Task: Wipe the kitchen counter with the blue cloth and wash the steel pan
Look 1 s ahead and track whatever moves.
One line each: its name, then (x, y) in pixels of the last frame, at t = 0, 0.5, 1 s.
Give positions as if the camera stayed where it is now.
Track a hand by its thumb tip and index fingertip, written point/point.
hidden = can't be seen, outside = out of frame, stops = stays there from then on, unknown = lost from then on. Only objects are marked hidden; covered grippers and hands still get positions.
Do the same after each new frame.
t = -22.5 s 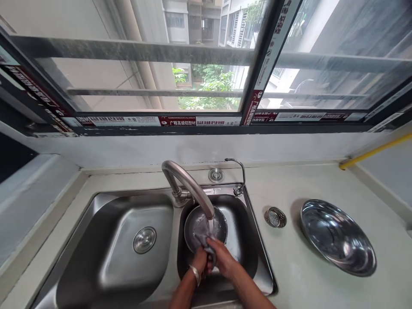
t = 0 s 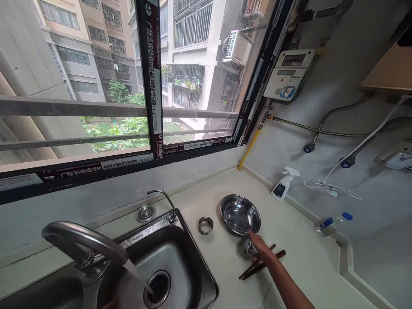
blue-gray cloth: (250, 249) (215, 256) (183, 302)
small steel sink strainer: (205, 226) (206, 227) (167, 285)
right hand: (246, 226)/(247, 239) (211, 230)/(211, 236) (177, 280)/(175, 285)

